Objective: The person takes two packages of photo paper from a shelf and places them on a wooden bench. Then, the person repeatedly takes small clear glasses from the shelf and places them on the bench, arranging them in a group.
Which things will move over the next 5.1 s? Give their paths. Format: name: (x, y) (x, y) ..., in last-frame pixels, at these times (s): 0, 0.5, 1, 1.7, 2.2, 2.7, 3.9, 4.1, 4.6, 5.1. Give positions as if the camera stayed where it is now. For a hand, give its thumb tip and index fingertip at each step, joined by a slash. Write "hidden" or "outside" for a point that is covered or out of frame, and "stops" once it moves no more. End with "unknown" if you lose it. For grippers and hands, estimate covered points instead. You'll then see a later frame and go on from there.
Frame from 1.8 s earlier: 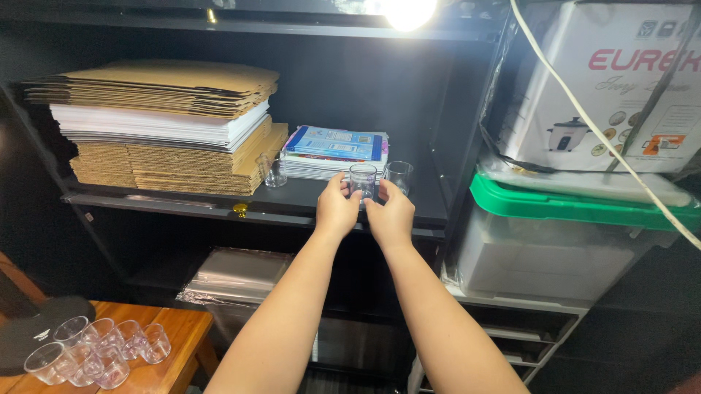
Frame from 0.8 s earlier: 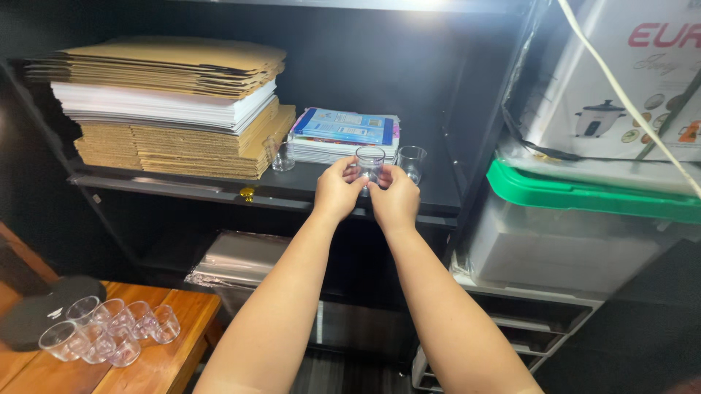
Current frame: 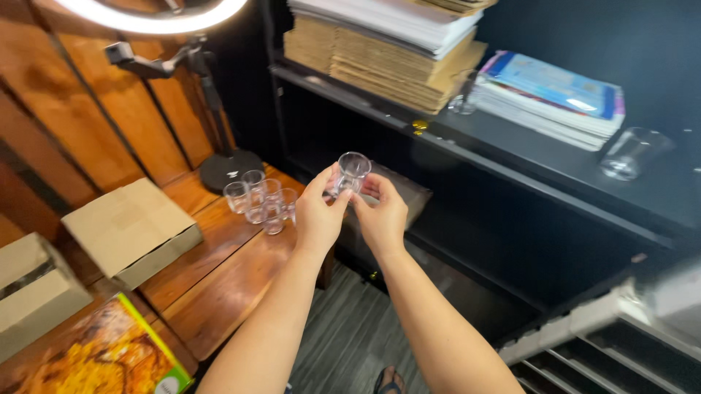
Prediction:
small clear glass: (350, 174) (281, 230) (290, 228) (294, 225) stops
left hand: (351, 193)/(337, 164) (285, 246)/(268, 228) (295, 240)/(281, 224) (301, 241)/(287, 236) (301, 244)/(291, 240) (301, 246)/(293, 241) (317, 238)/(311, 233) (376, 218)/(379, 209) (575, 180)/(574, 168) (609, 162)/(600, 133)
right hand: (349, 195)/(365, 176) (287, 248)/(295, 229) (297, 243)/(306, 226) (295, 248)/(305, 229) (297, 253)/(305, 230) (299, 252)/(306, 230) (394, 219)/(399, 209) (499, 193)/(502, 185) (643, 178)/(696, 156) (610, 174)/(660, 160)

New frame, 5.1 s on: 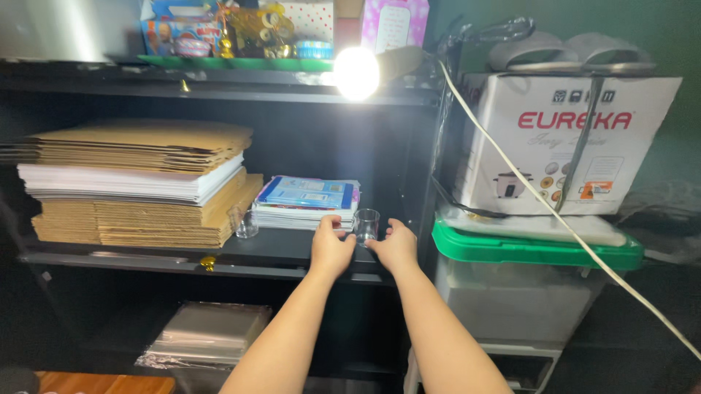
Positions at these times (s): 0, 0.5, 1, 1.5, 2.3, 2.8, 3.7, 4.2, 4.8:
small clear glass: (366, 225) (366, 226) (365, 226) (366, 226) (266, 260) outside outside outside outside
left hand: (353, 238)/(339, 220) (359, 247)/(350, 224) (363, 247)/(356, 225) (361, 246)/(356, 224) (278, 284)/(259, 251) outside outside outside outside
right hand: (367, 243)/(390, 222) (365, 247)/(377, 228) (365, 246)/(377, 228) (363, 246)/(377, 228) (279, 276)/(289, 244) outside/(129, 391) outside outside outside

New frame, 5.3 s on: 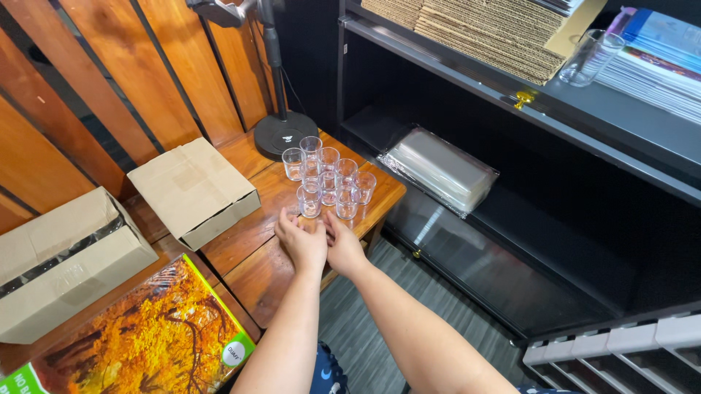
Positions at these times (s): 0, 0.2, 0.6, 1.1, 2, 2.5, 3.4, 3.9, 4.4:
small clear glass: (589, 59) (589, 59) (589, 59) (589, 59) (589, 59) (590, 58) (610, 64) (618, 63) (565, 102)
left hand: (322, 224)/(283, 210) (321, 235)/(293, 230) (350, 251)/(327, 242) (468, 215)/(452, 197) (616, 63)/(599, 40) (599, 78)/(570, 40) (600, 94)/(586, 50) (601, 96)/(597, 39) (535, 157)/(541, 78)
right hand: (313, 244)/(328, 211) (317, 252)/(331, 217) (340, 259)/(340, 235) (439, 223)/(445, 196) (610, 88)/(633, 71) (577, 84)/(606, 66) (588, 81)/(608, 69) (600, 78)/(623, 66) (546, 122)/(573, 102)

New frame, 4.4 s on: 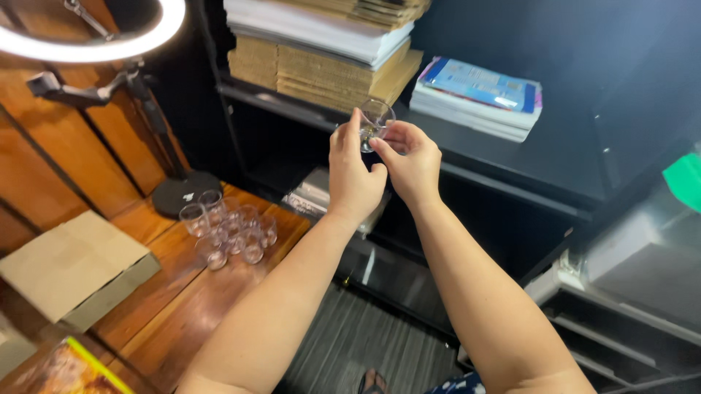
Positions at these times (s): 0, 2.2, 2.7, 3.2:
small clear glass: (372, 124) (226, 268) stops
left hand: (375, 168)/(357, 109) (256, 285)/(219, 267) (249, 287)/(210, 278) (213, 300)/(174, 288)
right hand: (372, 140)/(388, 123) (232, 279)/(234, 260) unknown

